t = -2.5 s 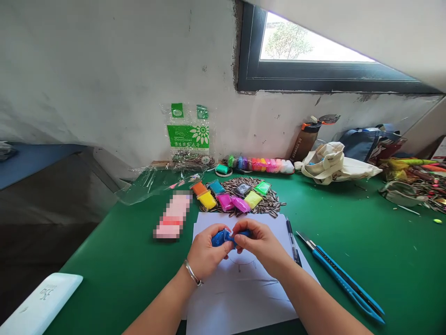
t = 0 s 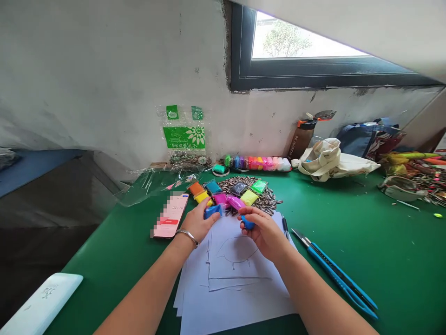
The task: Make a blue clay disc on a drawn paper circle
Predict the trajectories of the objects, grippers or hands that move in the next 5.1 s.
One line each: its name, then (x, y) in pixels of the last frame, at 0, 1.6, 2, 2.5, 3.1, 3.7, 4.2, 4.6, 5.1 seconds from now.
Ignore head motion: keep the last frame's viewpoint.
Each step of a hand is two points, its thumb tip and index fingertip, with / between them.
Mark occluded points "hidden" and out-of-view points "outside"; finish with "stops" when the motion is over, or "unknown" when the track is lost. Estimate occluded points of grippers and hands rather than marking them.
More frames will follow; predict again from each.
piece of blue clay: (247, 221) hidden (235, 224) (238, 230) (234, 225) (234, 233) (233, 231) (234, 233) (236, 235)
left hand: (220, 215)/(214, 200) (213, 212)/(242, 206) (209, 212)/(240, 206) (242, 226)/(248, 220) (238, 226)/(242, 227) (241, 230)/(239, 234) (239, 228)/(236, 231) (241, 230)/(239, 234) (239, 228)/(238, 236)
right hand: (244, 216)/(240, 212) (215, 250)/(224, 209) (221, 244)/(229, 207) (240, 214)/(236, 199) (234, 227)/(228, 220) (235, 226)/(236, 231) (236, 225)/(238, 235) stops

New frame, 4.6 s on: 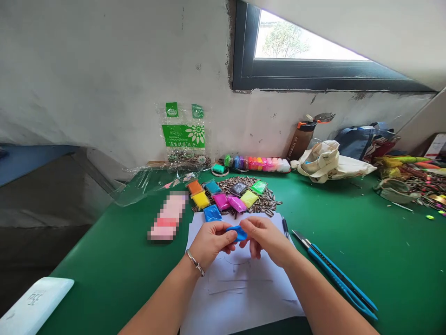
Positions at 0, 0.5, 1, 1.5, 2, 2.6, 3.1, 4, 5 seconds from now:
left hand: (244, 231)/(241, 235) (242, 229)/(240, 237) (240, 225)/(237, 236) (247, 236)/(242, 236) (240, 226)/(236, 232) (245, 234)/(238, 236) (244, 230)/(238, 239) (250, 241)/(239, 231) (248, 239)/(239, 242)
right hand: (240, 223)/(240, 235) (238, 224)/(240, 238) (236, 235)/(242, 244) (238, 229)/(245, 238) (236, 231)/(238, 244) (238, 234)/(240, 246) (241, 228)/(241, 234) (239, 229)/(242, 237) (238, 231)/(239, 234)

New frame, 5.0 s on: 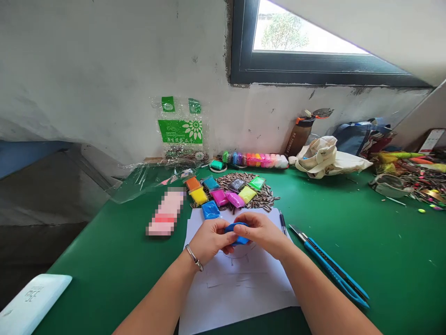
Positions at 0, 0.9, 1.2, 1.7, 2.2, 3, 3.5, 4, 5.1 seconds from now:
piece of blue clay: (238, 233) (237, 229) (237, 230) (236, 226) (234, 224) (236, 245) (233, 246) (233, 244) (231, 252)
left hand: (245, 234)/(236, 237) (239, 223)/(234, 234) (236, 220)/(233, 233) (233, 216)/(232, 230) (232, 217)/(231, 230) (218, 232)/(221, 233) (217, 239)/(225, 237) (218, 239)/(224, 235) (222, 240)/(226, 235)
right hand: (235, 226)/(237, 229) (238, 229)/(237, 227) (239, 227)/(243, 231) (243, 222)/(244, 228) (238, 220)/(236, 219) (236, 235)/(236, 240) (235, 237)/(234, 244) (239, 235)/(236, 241) (239, 242)/(240, 252)

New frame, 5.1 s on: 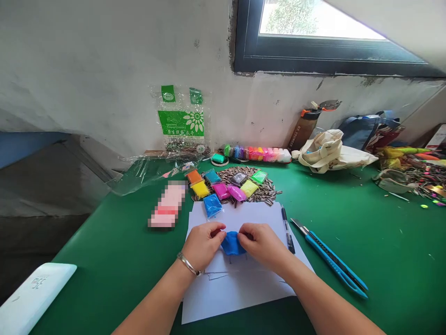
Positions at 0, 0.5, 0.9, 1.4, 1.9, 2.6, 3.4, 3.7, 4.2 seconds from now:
piece of blue clay: (233, 244) (234, 244) (235, 243) (237, 242) (238, 239) (240, 236) stops
left hand: (224, 232)/(227, 228) (225, 234)/(231, 232) (230, 259)/(237, 248) (232, 262)/(237, 247) (240, 267)/(240, 245) stops
right hand: (241, 235)/(241, 244) (241, 236)/(242, 243) (240, 235)/(243, 240) (257, 224)/(253, 229) (251, 264)/(242, 240) (256, 251)/(250, 226) (251, 249)/(245, 228) (250, 244)/(246, 224) (253, 243)/(248, 223)

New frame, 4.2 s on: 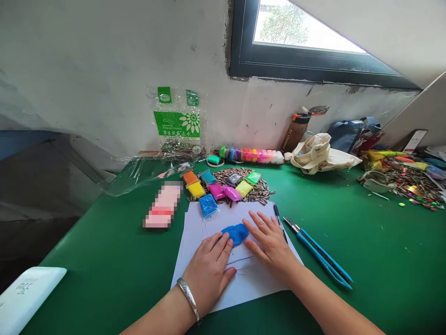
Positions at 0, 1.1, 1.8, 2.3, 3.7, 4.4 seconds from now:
left hand: (233, 267)/(235, 242) (233, 267)/(235, 241) (234, 268)/(236, 241) (233, 268)/(235, 242) (219, 245)/(225, 227) (217, 242)/(225, 226)
right hand: (247, 241)/(242, 222) (251, 255)/(241, 240) (248, 259)/(237, 242) (249, 256)/(241, 243) (236, 265)/(226, 244) (227, 256)/(221, 235)

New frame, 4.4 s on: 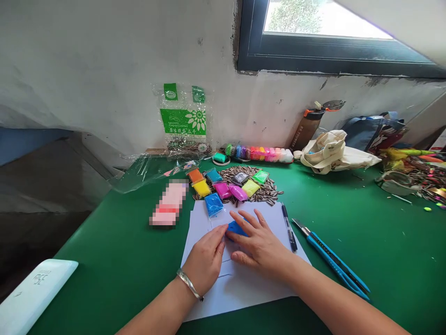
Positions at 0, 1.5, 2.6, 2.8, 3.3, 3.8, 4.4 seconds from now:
left hand: (223, 242)/(231, 226) (230, 253)/(238, 240) (229, 253)/(237, 242) (227, 252)/(235, 240) (237, 262)/(240, 242) stops
right hand: (233, 257)/(227, 235) (239, 233)/(235, 220) (251, 221)/(246, 207) (255, 224)/(246, 211) (250, 237)/(244, 225) (245, 239)/(241, 223) (244, 238)/(240, 223)

